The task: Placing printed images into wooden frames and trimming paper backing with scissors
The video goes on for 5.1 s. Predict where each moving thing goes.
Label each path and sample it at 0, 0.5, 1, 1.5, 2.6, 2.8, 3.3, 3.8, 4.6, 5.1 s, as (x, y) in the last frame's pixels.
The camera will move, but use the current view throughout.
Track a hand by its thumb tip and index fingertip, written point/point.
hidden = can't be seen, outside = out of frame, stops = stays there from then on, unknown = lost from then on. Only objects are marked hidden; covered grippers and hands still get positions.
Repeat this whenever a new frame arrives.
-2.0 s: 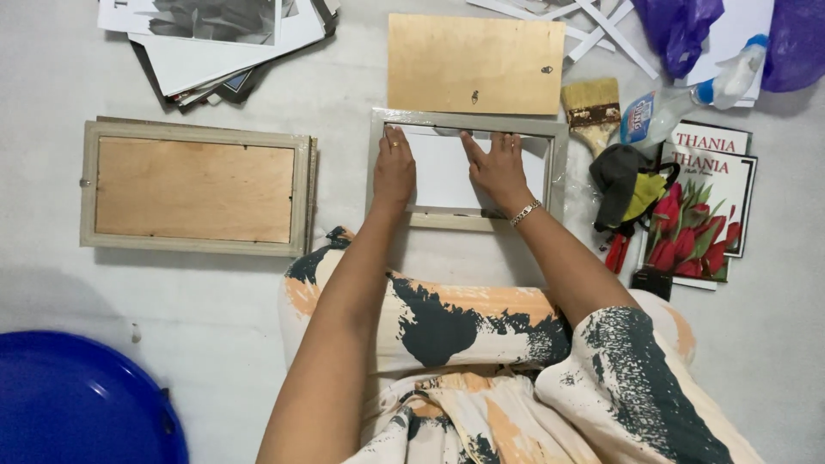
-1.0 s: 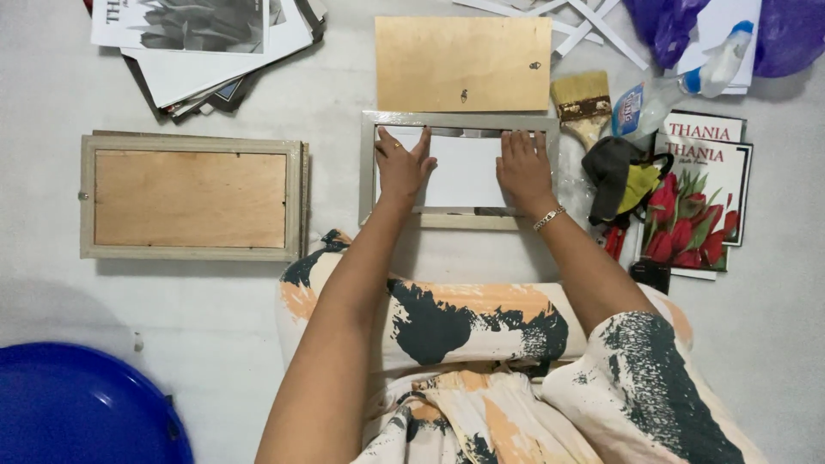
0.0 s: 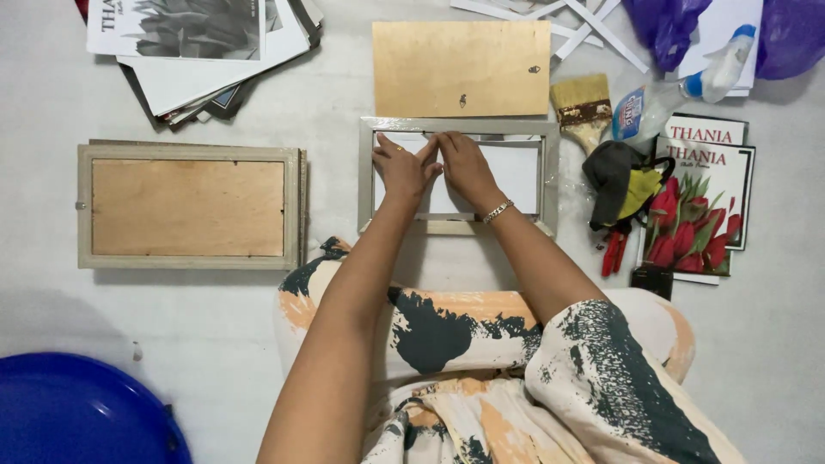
black and yellow cloth: (621, 184) (621, 184) (621, 184) (621, 184) (621, 184) (621, 184) (602, 175) stops
left hand: (437, 165)/(435, 135) (435, 162)/(433, 134) (429, 163)/(419, 136) (404, 158)/(385, 133) (433, 205)/(415, 193) (422, 207)/(411, 196) (409, 205)/(401, 195) stops
right hand: (444, 159)/(436, 135) (488, 159)/(480, 137) (524, 157)/(518, 135) (524, 154)/(525, 135) (620, 192)/(620, 190) (604, 192)/(601, 181) (606, 177)/(604, 168) (640, 198)/(641, 199) (620, 206)/(639, 197) (645, 212)/(663, 211)

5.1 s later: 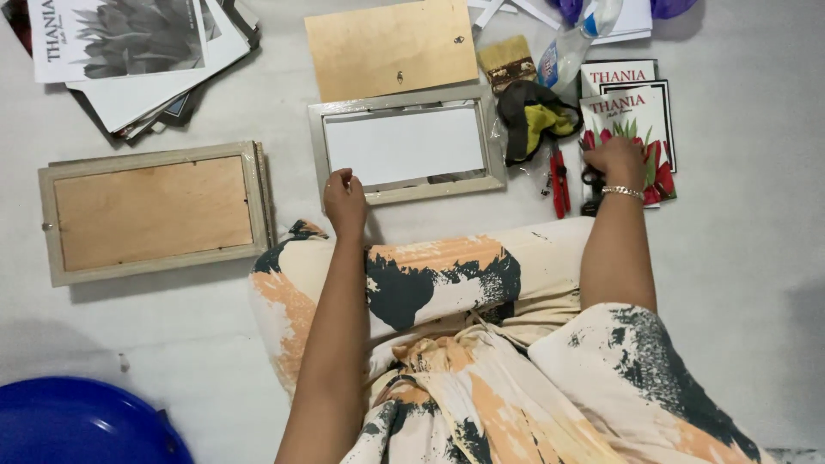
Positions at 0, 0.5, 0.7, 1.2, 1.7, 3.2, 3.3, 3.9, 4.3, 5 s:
white-backed printed paper sheet: (405, 146) (405, 146) (405, 146) (405, 146) (404, 143) (394, 118) (396, 120) (397, 128) (309, 113) (311, 117)
black-handled scissors: (594, 183) (423, 178) (403, 191) (413, 175) (498, 131) (468, 127) (466, 127) (476, 143) (442, 163) (434, 174)
left hand: (355, 181)/(351, 173) (418, 181)/(420, 184) (407, 176)/(416, 180) (407, 176)/(406, 176) (387, 174)/(386, 172) (397, 157)/(362, 115) (386, 166)/(354, 123) (382, 189)/(374, 181) (336, 168)/(327, 170) (338, 169)/(330, 173)
right hand: (592, 159)/(610, 156) (430, 193)/(424, 178) (418, 199)/(419, 178) (426, 203)/(418, 178) (468, 136)/(493, 121) (444, 151)/(465, 128) (446, 156)/(462, 133) (453, 165)/(469, 146) (430, 187)/(436, 166) (432, 198)/(429, 181)

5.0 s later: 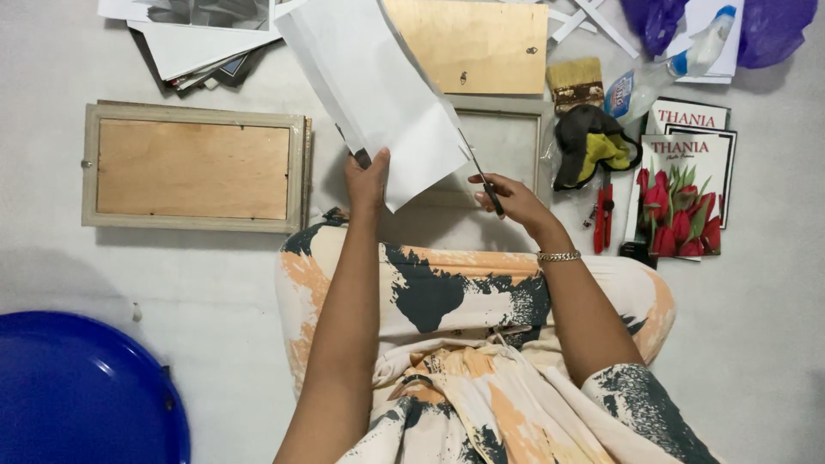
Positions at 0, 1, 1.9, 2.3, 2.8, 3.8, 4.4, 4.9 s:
white-backed printed paper sheet: (371, 97) (380, 98) (377, 98) (377, 99) (390, 98) (403, 102) stops
left hand: (386, 152)/(377, 156) (392, 153)/(383, 154) (390, 153)/(381, 153) (389, 153)/(381, 155) (401, 157)/(391, 158) (413, 163)/(403, 162) stops
right hand: (476, 197)/(474, 180) (476, 195)/(475, 179) (478, 196)/(477, 178) (476, 196)/(476, 177) (479, 191)/(481, 175) (481, 184)/(495, 160) (482, 184)/(496, 166) (482, 185)/(497, 167)

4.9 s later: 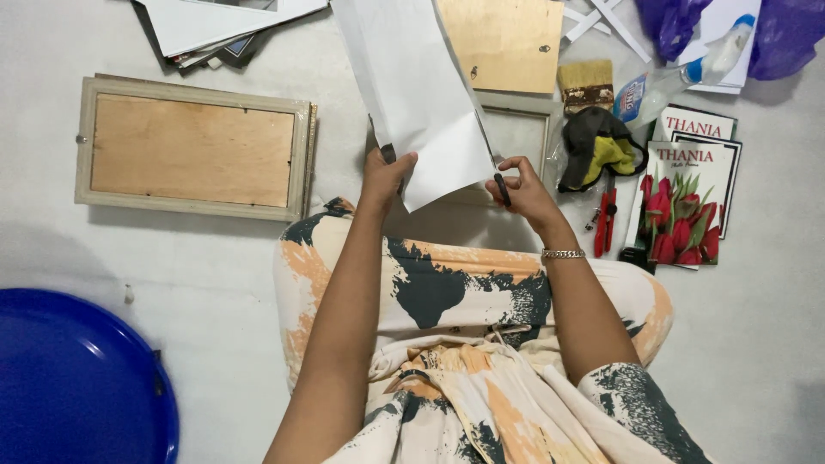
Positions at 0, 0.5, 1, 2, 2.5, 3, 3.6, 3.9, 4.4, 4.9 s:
white-backed printed paper sheet: (411, 94) (425, 100) (425, 100) (438, 110) (448, 119) (447, 120) (460, 123) (460, 125) (450, 118) (453, 99)
black-handled scissors: (495, 165) (496, 162) (497, 164) (500, 164) (503, 163) (503, 164) (510, 159) stops
left hand: (418, 158)/(408, 156) (422, 167)/(413, 157) (422, 166)/(414, 157) (427, 173)/(420, 158) (431, 179)/(423, 168) (431, 178)/(423, 171) (436, 187)/(430, 177) (436, 184)/(430, 175) (419, 156)/(415, 138) (418, 143)/(414, 122)
right hand: (487, 182)/(503, 165) (489, 179)/(509, 168) (487, 181)/(509, 171) (489, 178)/(512, 172) (491, 172)/(513, 173) (491, 175)/(514, 172) (497, 167)/(515, 174) (497, 166)/(517, 172) (503, 165)/(516, 171) (509, 165)/(510, 169)

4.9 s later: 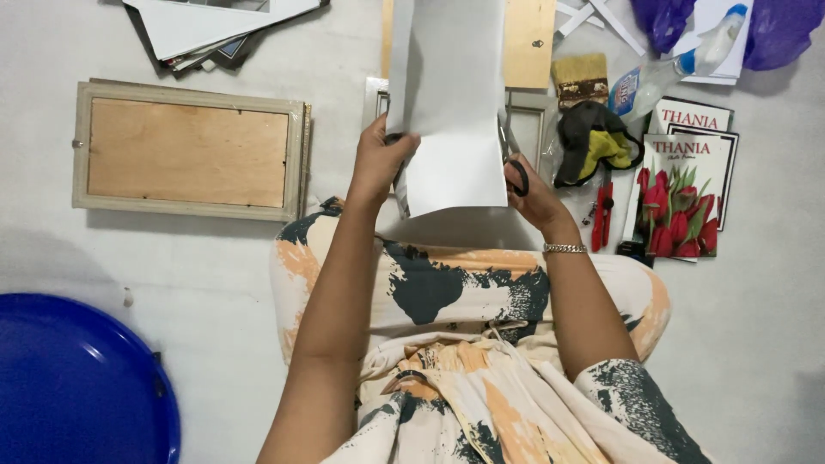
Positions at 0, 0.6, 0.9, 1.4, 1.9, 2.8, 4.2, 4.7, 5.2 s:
white-backed printed paper sheet: (449, 98) (394, 77) (398, 77) (403, 77) (396, 79) (407, 83) (424, 93) (419, 91) (431, 99)
black-handled scissors: (508, 152) (493, 162) (491, 162) (488, 165) (487, 164) (490, 163) (500, 161) stops
left hand: (414, 143)/(410, 121) (380, 121)/(373, 110) (382, 122)/(373, 106) (381, 119)/(371, 102) (379, 118)/(370, 103) (386, 123)/(379, 110) (400, 133)/(396, 123) (400, 131)/(394, 122) (410, 144)/(402, 134)
right hand: (506, 163)/(508, 167) (494, 174)/(499, 177) (489, 176)/(497, 178) (483, 185)/(499, 183) (484, 185)/(502, 181) (485, 183)/(503, 178) (491, 172)/(509, 175) (488, 176)/(509, 173) (495, 171)/(512, 175)

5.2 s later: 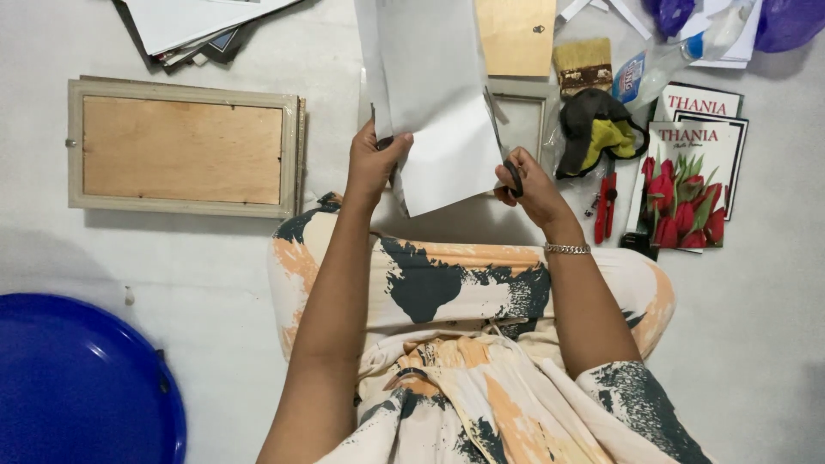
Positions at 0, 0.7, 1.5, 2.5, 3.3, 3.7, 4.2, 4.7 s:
white-backed printed paper sheet: (429, 93) (424, 92) (438, 97) (448, 106) (435, 100) (456, 110) stops
black-handled scissors: (503, 153) (500, 152) (504, 150) (509, 147) (499, 147) (514, 140) (511, 141) (508, 142)
left hand: (409, 139)/(400, 129) (409, 135)/(399, 128) (414, 145)/(406, 136) (423, 156)/(415, 141) (413, 123)/(404, 116) (433, 149)/(420, 133) stops
right hand: (496, 166)/(514, 169) (490, 166)/(513, 166) (490, 162)/(512, 168) (501, 156)/(514, 166) (490, 164)/(513, 166) (505, 151)/(513, 161) (503, 151)/(514, 161) (497, 154)/(516, 162)

